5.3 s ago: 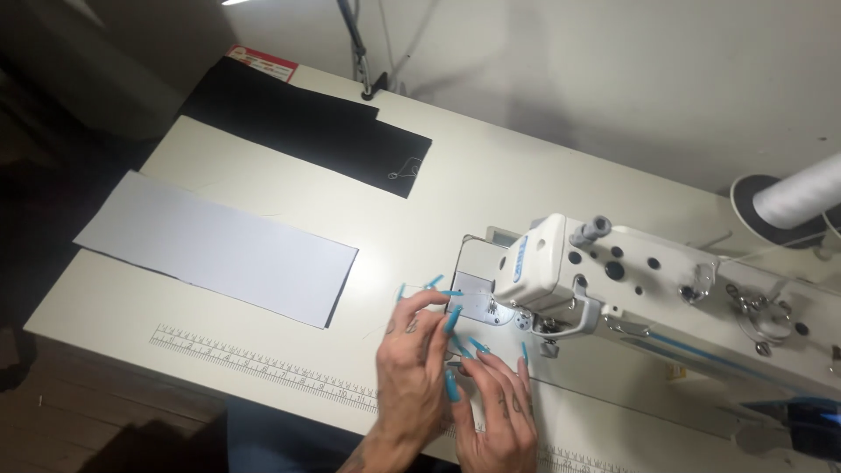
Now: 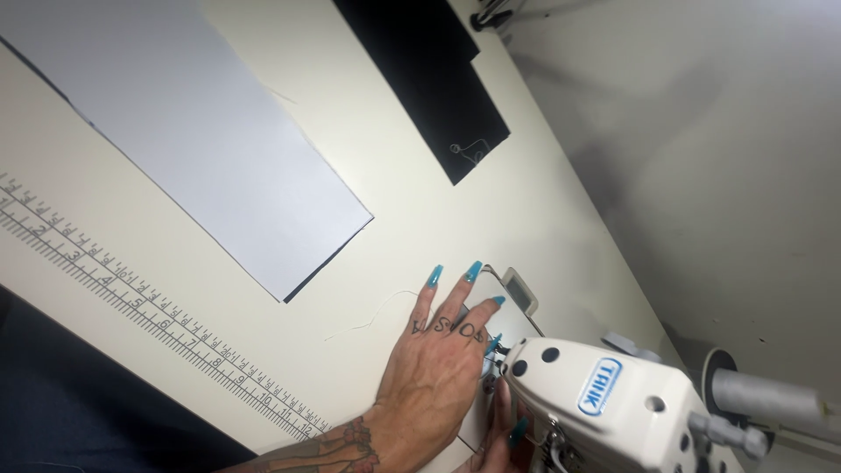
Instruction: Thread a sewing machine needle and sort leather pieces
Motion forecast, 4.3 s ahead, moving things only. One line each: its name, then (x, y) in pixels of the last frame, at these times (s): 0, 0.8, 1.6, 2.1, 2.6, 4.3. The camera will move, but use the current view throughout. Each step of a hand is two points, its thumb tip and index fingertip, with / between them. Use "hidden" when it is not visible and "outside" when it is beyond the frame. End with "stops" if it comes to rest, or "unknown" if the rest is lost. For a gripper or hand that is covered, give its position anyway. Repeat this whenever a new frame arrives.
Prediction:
white sewing thread: (499, 361) (490, 370) (499, 464) (500, 458) outside (487, 365)
left hand: (474, 361)/(484, 339) (463, 374)/(475, 365) outside outside outside (472, 350)/(471, 348)

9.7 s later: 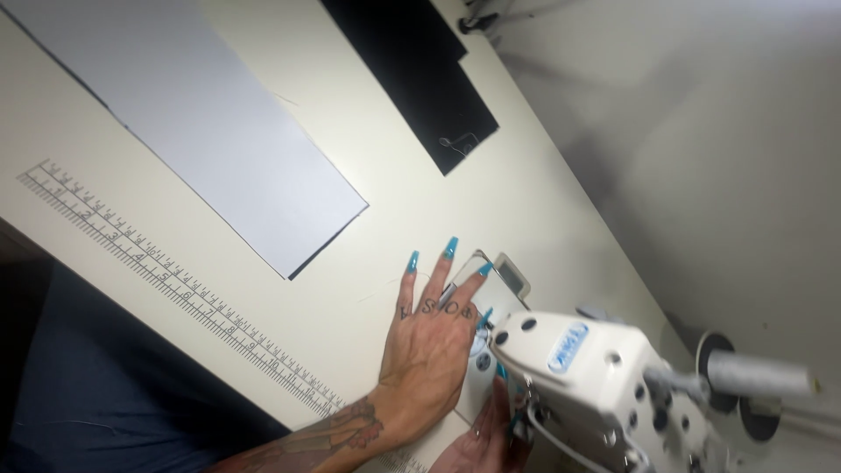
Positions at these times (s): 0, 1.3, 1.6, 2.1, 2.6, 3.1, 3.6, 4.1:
white sewing thread: (494, 342) (532, 454) (534, 459) (531, 464) (514, 449) outside outside (478, 449)
left hand: (453, 352)/(485, 314) (507, 404)/(492, 415) (514, 410)/(498, 415) (511, 415)/(492, 425) (512, 420)/(494, 428) (510, 448)/(486, 464) outside (503, 461)/(480, 434)
right hand: (483, 413)/(500, 393) outside outside outside outside/(529, 447) outside outside/(475, 467) (484, 453)/(463, 458)

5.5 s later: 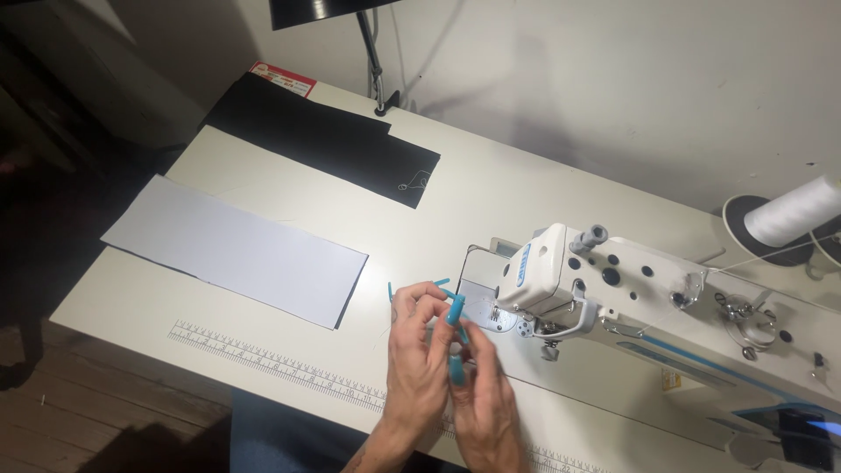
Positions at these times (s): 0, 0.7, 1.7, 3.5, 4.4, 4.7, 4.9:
white sewing thread: (459, 331) (488, 321) hidden hidden hidden hidden hidden
left hand: (450, 305)/(462, 324) (466, 288)/(474, 299) (426, 292)/(428, 296) unknown
right hand: (462, 365)/(465, 321) (492, 358)/(495, 345) (468, 364)/(472, 349) unknown

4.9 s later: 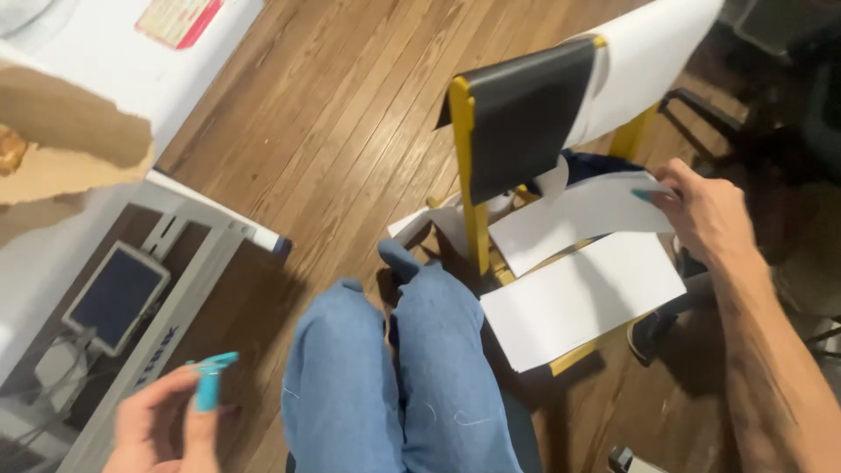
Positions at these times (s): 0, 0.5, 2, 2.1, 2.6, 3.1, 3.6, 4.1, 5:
stack of white strips: (578, 217) outside (422, 386) (422, 383) (422, 376) outside stops
black leather piece: (523, 118) (523, 118) (523, 118) (529, 118) (620, 127) outside (575, 472) (501, 383) (519, 390)
left hand: (205, 391)/(192, 377) (367, 402)/(344, 283) (357, 390)/(347, 381) (355, 389)/(346, 371) (344, 370)/(326, 326) (436, 426)/(434, 352) (366, 406)/(366, 405) (323, 325)/(341, 312) (264, 384)/(240, 416)
right hand: (651, 202)/(658, 186) (654, 334)/(704, 321) (539, 175)/(526, 184) (531, 151)/(531, 161) (674, 128)/(678, 141) outside (734, 336)/(735, 321) (638, 329)/(629, 313) (614, 349)/(602, 342)

